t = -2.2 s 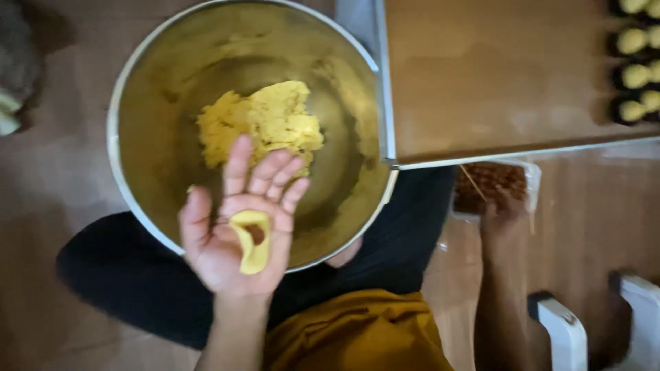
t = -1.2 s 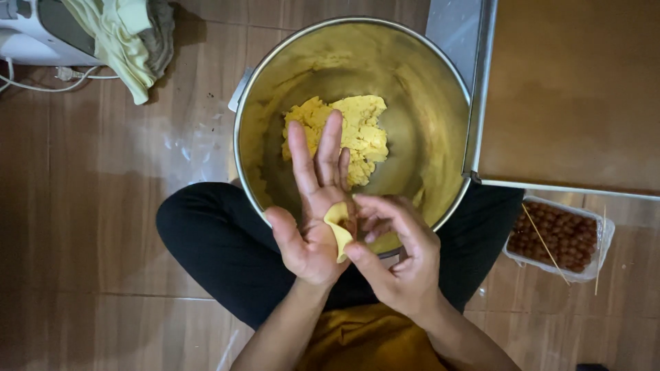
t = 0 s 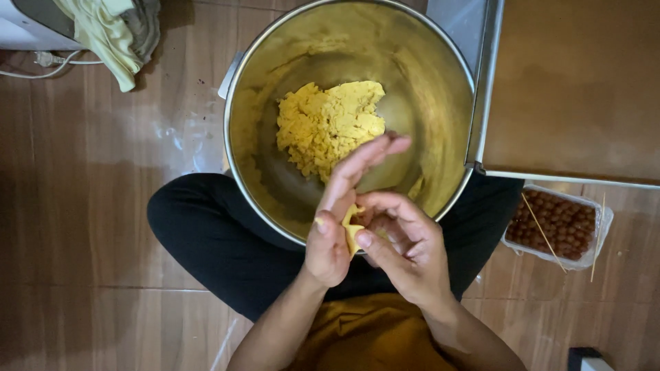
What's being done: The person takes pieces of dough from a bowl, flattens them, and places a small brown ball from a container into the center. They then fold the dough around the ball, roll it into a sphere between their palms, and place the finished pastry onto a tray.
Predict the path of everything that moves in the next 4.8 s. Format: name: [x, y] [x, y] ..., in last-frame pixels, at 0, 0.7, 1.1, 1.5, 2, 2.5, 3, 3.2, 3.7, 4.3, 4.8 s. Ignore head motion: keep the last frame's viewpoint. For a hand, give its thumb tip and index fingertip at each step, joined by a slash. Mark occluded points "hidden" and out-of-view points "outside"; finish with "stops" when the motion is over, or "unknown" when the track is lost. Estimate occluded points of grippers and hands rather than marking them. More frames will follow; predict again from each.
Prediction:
small piece of yellow dough: [352, 229] [353, 228] [346, 227] [347, 229] [337, 232] [335, 237] [351, 236] [353, 232] [358, 218] [408, 179] [371, 182]
small brown filling ball: hidden hidden hidden hidden [337, 228] [335, 234] [352, 230] [355, 229] [355, 211] [408, 182] hidden
left hand: [310, 222]/[372, 139] [319, 215]/[386, 156] [310, 211]/[357, 146] [268, 206]/[330, 138] [257, 220]/[326, 140] [240, 236]/[316, 142] [253, 263]/[291, 147] [257, 266]/[294, 146] [249, 261]/[292, 143] [400, 199]/[408, 155] [380, 205]/[370, 168]
right hand: [361, 236]/[361, 202] [363, 237]/[364, 216] [363, 240]/[366, 220] [370, 233]/[376, 215] [359, 244]/[352, 222] [354, 245]/[353, 225] [369, 235]/[368, 217] [360, 243]/[365, 215] [365, 227]/[371, 197] [428, 190]/[414, 168] [389, 186]/[379, 174]

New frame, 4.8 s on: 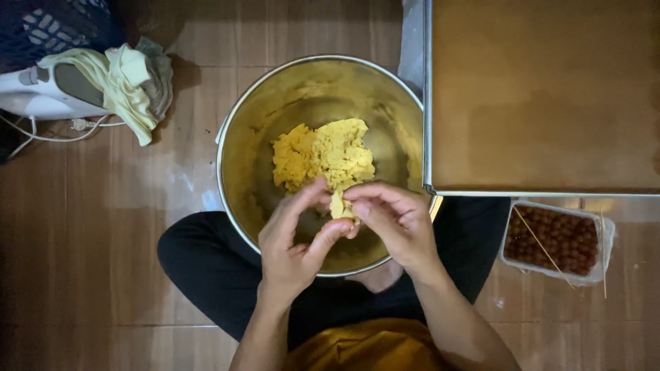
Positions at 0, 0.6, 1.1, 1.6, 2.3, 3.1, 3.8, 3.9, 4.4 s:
left hand: [349, 224]/[335, 192] [343, 223]/[340, 197] [316, 205]/[313, 187] [337, 220]/[330, 195] [342, 225]/[339, 197] [339, 216]/[335, 191] [339, 219]/[334, 190] [338, 218]/[333, 190] [334, 214]/[333, 192]
right hand: [361, 207]/[352, 197] [356, 205]/[354, 191] [348, 218]/[345, 197] [354, 212]/[353, 198] [354, 210]/[355, 193] [360, 202]/[353, 190] [359, 203]/[353, 191] stops

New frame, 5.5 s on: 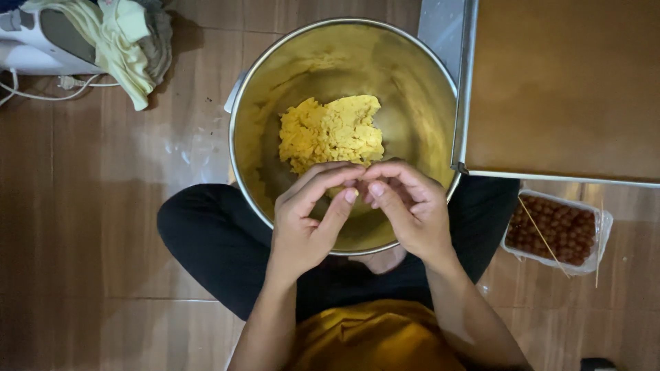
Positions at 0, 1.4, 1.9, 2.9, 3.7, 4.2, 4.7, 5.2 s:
small piece of yellow dough: hidden [331, 187] hidden hidden [366, 189] [377, 200] [382, 201] [384, 204]
left hand: [353, 193]/[358, 171] [162, 184]/[227, 127] [151, 190]/[203, 128] [173, 200]/[231, 145] [352, 199]/[353, 173] [363, 208]/[366, 190] [369, 214]/[371, 191] [371, 220]/[376, 199]
right hand: [375, 186]/[368, 176] [385, 173]/[374, 166] [305, 166]/[304, 161] [329, 174]/[334, 155] [377, 200]/[365, 172] [389, 209]/[378, 186] [393, 206]/[375, 188] [386, 212]/[377, 191]

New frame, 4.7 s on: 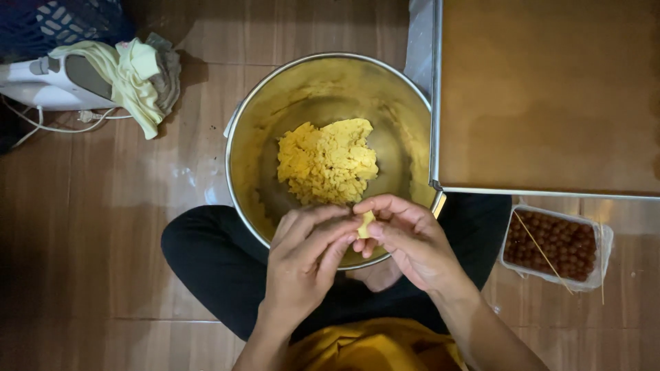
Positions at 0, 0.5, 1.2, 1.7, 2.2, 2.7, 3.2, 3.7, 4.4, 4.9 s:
small piece of yellow dough: [365, 224] [368, 226] [374, 219] [373, 221] [365, 230] [358, 235] [366, 227] [331, 238] hidden hidden
left hand: [349, 236]/[349, 215] [352, 242]/[354, 222] [326, 225]/[318, 208] [328, 226]/[330, 208] [356, 246]/[354, 227] [349, 243]/[349, 226] [305, 217]/[304, 201] [286, 198]/[327, 160] [429, 301]/[426, 200] [430, 368]/[470, 281]
right hand: [374, 228]/[358, 212] [369, 234]/[361, 214] [396, 211]/[373, 201] [393, 215]/[376, 200] [369, 234]/[364, 216] [365, 233]/[356, 209] [383, 220]/[365, 210] [344, 251]/[348, 222] [444, 191]/[369, 151] [462, 181]/[352, 156]

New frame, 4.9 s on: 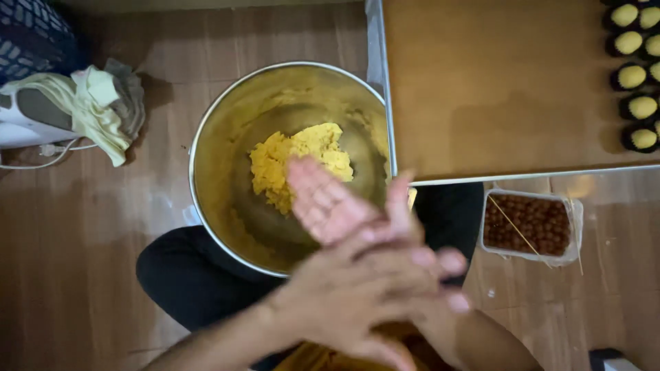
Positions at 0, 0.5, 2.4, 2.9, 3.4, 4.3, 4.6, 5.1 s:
left hand: [402, 359]/[433, 270] [293, 239]/[306, 188] unknown
right hand: [414, 174]/[310, 160] [399, 184]/[294, 181] unknown

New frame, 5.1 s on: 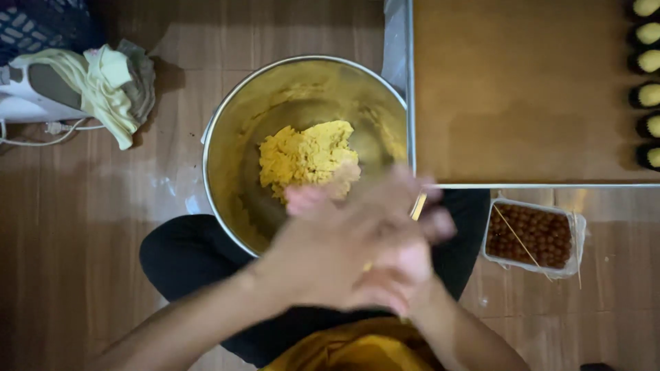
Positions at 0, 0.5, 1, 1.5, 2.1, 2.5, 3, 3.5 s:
small piece of yellow dough: [367, 267] hidden hidden hidden [349, 222] [345, 228] [350, 228] [395, 267]
left hand: [412, 357]/[461, 274] [437, 359]/[490, 273] outside/[478, 299] [396, 330]/[438, 238] [319, 232]/[318, 185] [336, 246]/[329, 197] [335, 258]/[337, 220] [300, 232]/[291, 191]
right hand: [412, 180]/[311, 171] [389, 195]/[306, 191] [354, 191]/[252, 188] [421, 221]/[371, 169] [402, 182]/[326, 178] [395, 187]/[321, 184] [394, 190]/[324, 187] [386, 276]/[360, 234]

